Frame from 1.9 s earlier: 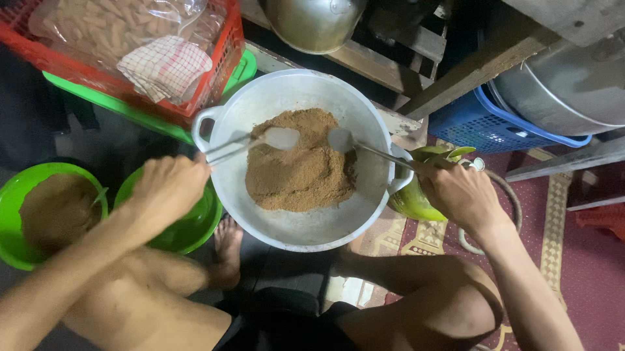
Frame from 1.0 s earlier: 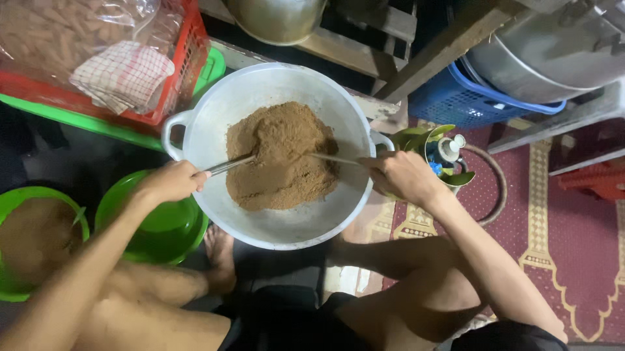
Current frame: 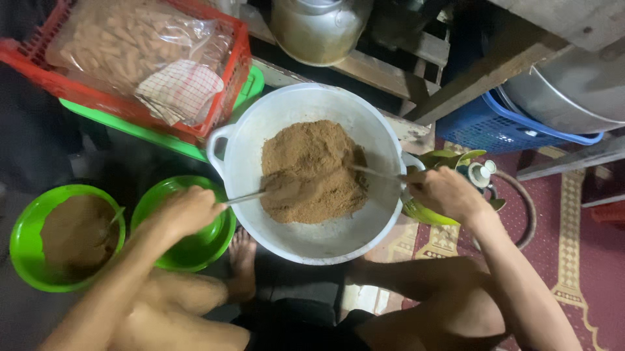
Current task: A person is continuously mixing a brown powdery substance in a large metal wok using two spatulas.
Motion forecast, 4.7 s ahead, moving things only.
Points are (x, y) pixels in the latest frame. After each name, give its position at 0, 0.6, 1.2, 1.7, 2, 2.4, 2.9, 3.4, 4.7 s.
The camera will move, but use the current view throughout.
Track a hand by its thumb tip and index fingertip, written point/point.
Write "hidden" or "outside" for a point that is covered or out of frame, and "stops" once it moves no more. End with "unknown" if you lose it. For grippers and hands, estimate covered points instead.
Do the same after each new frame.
small slotted metal spatula: (249, 197) (263, 172) (245, 155) (247, 134) (243, 136) (245, 143) (253, 146) (247, 141) (235, 143)
long solid metal spatula: (376, 173) (366, 169) (391, 131) (343, 135) (352, 147) (380, 138) (357, 140) (365, 154) (370, 175)
left hand: (223, 197)/(208, 216) (237, 185)/(233, 183) (219, 177)/(212, 174) (208, 167)/(203, 165) (205, 168)/(199, 167) (201, 171)/(198, 171) (213, 168)/(210, 167) (209, 171)/(197, 168) (201, 171)/(189, 167)
right hand: (407, 191)/(405, 191) (418, 190)/(404, 183) (433, 154)/(430, 148) (371, 136)/(386, 141) (384, 147)/(388, 144) (434, 149)/(441, 150) (388, 138)/(396, 147) (427, 159)/(409, 140) (429, 180)/(415, 170)

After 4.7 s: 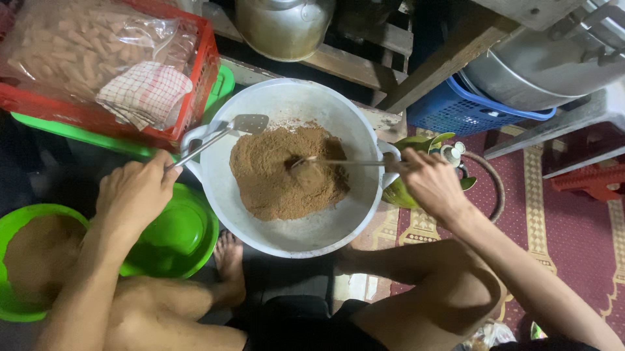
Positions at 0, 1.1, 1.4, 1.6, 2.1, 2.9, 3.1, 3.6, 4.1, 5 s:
small slotted metal spatula: (211, 142) (219, 143) (217, 142) (220, 145) (233, 178) (208, 174) (216, 180) (260, 195) (281, 207) (276, 192)
long solid metal spatula: (350, 163) (319, 199) (337, 189) (343, 187) (364, 159) (372, 155) (377, 156) (378, 157) (375, 153) (385, 149)
left hand: (177, 173)/(164, 170) (181, 175)/(169, 172) (181, 173)/(169, 169) (182, 176)/(170, 172) (195, 197)/(182, 202) (190, 150)/(193, 149) (188, 156)/(186, 156) (245, 187)/(234, 197) (268, 214)/(266, 226) (245, 220)/(244, 232)
right hand: (406, 163)/(392, 155) (348, 205)/(342, 209) (369, 210)/(360, 220) (386, 214)/(376, 213) (408, 200)/(405, 185) (417, 223)/(426, 212) (423, 225)/(430, 201) (425, 228)/(435, 200) (419, 222)/(430, 213) (424, 219)/(433, 198)

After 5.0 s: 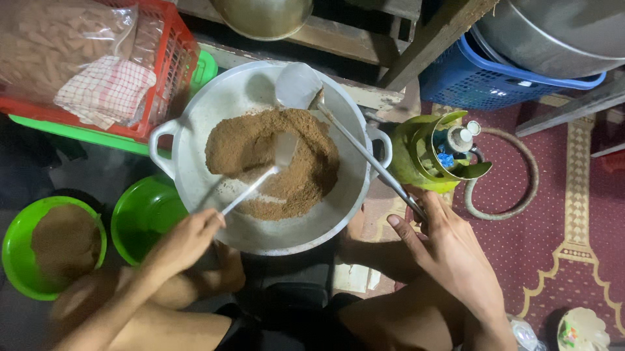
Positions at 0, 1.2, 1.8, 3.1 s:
small slotted metal spatula: (254, 186) (242, 156) (235, 135) (265, 148)
long solid metal spatula: (353, 142) (353, 145) (351, 153) (380, 127)
left hand: (220, 217)/(222, 228) (211, 176)/(212, 179) (209, 153)/(194, 163) (238, 167)/(233, 173)
right hand: (395, 223)/(410, 197) (393, 219)/(405, 193) (395, 225)/(411, 206) (414, 215)/(428, 185)

